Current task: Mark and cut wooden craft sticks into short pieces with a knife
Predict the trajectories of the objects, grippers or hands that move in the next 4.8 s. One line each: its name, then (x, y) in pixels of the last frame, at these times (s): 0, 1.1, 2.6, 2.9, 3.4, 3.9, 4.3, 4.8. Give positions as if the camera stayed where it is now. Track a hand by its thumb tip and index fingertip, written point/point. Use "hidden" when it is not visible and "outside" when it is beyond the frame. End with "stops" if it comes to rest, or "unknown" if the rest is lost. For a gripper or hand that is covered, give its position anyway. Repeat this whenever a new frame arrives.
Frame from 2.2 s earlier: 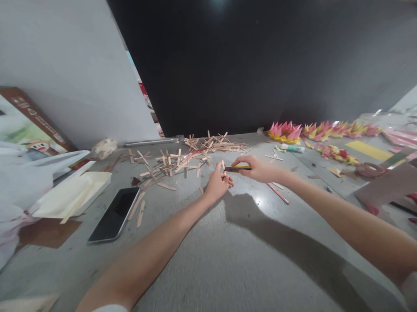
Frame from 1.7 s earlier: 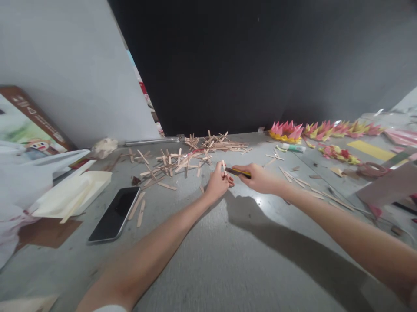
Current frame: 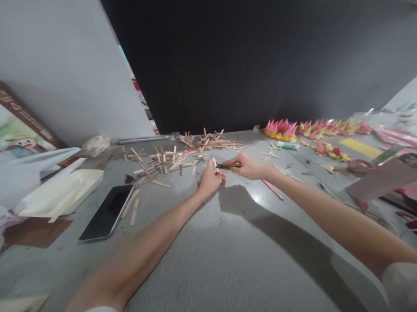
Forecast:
yellow and black utility knife: (231, 165) (232, 164) (231, 172) (230, 169) (233, 169) (241, 166) (240, 136) (233, 162)
left hand: (223, 173)/(220, 164) (224, 171)/(220, 162) (222, 172)/(218, 163) (223, 170)/(217, 162) (225, 171)/(221, 161) (226, 176)/(229, 164) (223, 165)/(216, 163) (224, 166)/(214, 164)
right hand: (233, 171)/(220, 167) (233, 170)/(220, 165) (229, 176)/(217, 168) (230, 173)/(218, 167) (232, 174)/(221, 172) (235, 168)/(235, 171) (238, 138)/(232, 134) (233, 164)/(229, 159)

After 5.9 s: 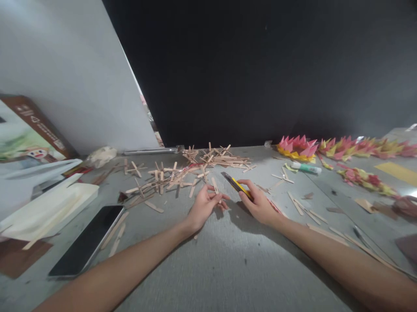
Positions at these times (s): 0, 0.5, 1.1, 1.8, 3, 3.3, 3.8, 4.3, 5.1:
yellow and black utility knife: (239, 186) (238, 187) (242, 192) (241, 192) (243, 197) (242, 199) (243, 191) (242, 193) (241, 198)
wooden craft stick: (215, 186) (216, 187) (229, 201) (230, 200) (232, 201) (232, 204) (231, 198) (231, 200) (231, 202)
left hand: (224, 192)/(215, 191) (226, 193)/(217, 192) (234, 203)/(226, 206) (234, 204)/(228, 210) (235, 205)/(228, 212) (231, 202)/(223, 207) (233, 203)/(226, 210) stops
right hand: (240, 193)/(236, 185) (239, 193)/(235, 189) (232, 200)/(235, 206) (232, 199)/(234, 205) (235, 206)/(238, 208) (234, 206)/(236, 208) (233, 199)/(232, 201) (232, 199)/(237, 205) (232, 202)/(235, 207)

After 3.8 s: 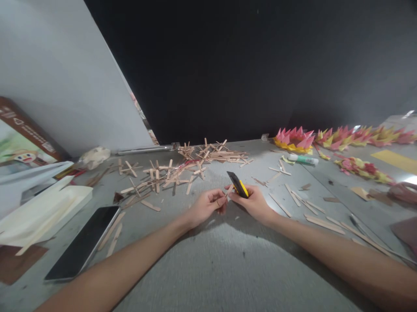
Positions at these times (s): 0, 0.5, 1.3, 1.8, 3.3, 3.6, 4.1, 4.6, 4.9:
yellow and black utility knife: (239, 185) (238, 188) (238, 192) (238, 195) (239, 195) (238, 195) (234, 195) (228, 215) (227, 216)
wooden craft stick: (227, 193) (227, 195) (228, 198) (228, 197) (227, 196) (228, 198) (227, 201) (221, 223) (223, 224)
left hand: (229, 198)/(224, 206) (231, 199)/(225, 205) (229, 199)/(225, 206) (231, 201)/(231, 201) (229, 197)/(223, 202) (231, 198)/(224, 204) (229, 196)/(227, 202) stops
right hand: (229, 194)/(229, 196) (229, 194)/(234, 200) (229, 197)/(232, 202) (233, 201)/(235, 202) (232, 196)/(231, 193) (232, 197)/(231, 194) (230, 200)/(229, 200) (230, 219)/(227, 214) (230, 220)/(227, 215)

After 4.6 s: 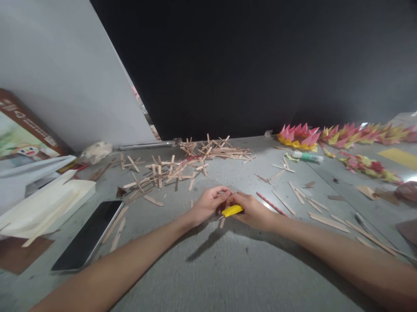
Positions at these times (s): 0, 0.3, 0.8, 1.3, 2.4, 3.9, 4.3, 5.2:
yellow and black utility knife: (230, 211) (229, 213) (231, 209) (236, 191) (236, 180) (236, 186) stops
wooden craft stick: (223, 219) (225, 219) (226, 209) (229, 202) (230, 189) (221, 175) stops
left hand: (231, 193)/(232, 198) (233, 193)/(230, 198) (229, 188)/(225, 192) (224, 186)/(220, 187) (230, 195)/(230, 190) (219, 183)/(220, 190) stops
right hand: (232, 215)/(229, 210) (232, 216)/(229, 211) (232, 214)/(229, 210) (232, 197)/(229, 191) (237, 187)/(235, 184) (235, 189)/(232, 181) stops

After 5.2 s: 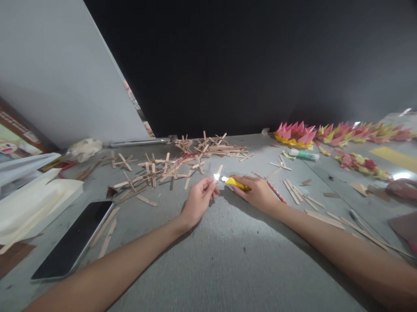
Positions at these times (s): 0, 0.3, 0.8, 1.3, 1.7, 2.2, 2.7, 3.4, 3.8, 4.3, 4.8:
yellow and black utility knife: (235, 183) (239, 179) (239, 177) (239, 173) (237, 176) (237, 176) (236, 178) stops
wooden craft stick: (219, 173) (216, 177) (219, 177) (213, 174) (203, 172) (214, 175) (216, 176) (217, 177) stops
left hand: (218, 181)/(218, 189) (219, 184)/(219, 189) (220, 183)/(220, 188) (213, 180)/(212, 189) (212, 179)/(210, 191) (219, 183)/(223, 189) (221, 185)/(221, 186) stops
right hand: (234, 186)/(230, 180) (236, 182)/(233, 177) (237, 181)/(235, 176) (240, 178)/(238, 174) (237, 183)/(237, 176) (237, 183)/(236, 177) stops

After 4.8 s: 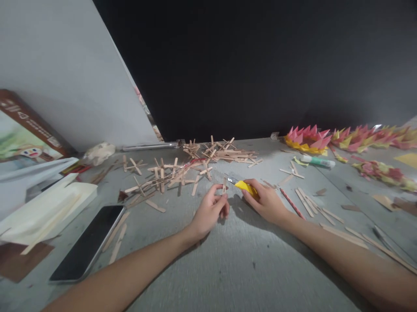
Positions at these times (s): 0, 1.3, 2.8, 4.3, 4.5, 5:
yellow and black utility knife: (242, 185) (251, 181) (260, 181) (261, 182) (263, 182) (255, 266)
wooden craft stick: (224, 186) (221, 194) (211, 195) (235, 233) (226, 267) (219, 277)
left hand: (229, 193)/(227, 192) (231, 202)/(224, 198) (219, 209)/(215, 203) (237, 253)/(240, 231) (235, 278)/(228, 271) (219, 291)/(225, 266)
right hand: (244, 191)/(242, 186) (251, 187)/(251, 180) (261, 185)/(257, 183) (263, 191)/(255, 174) (261, 193)/(251, 180) (262, 266)/(248, 238)

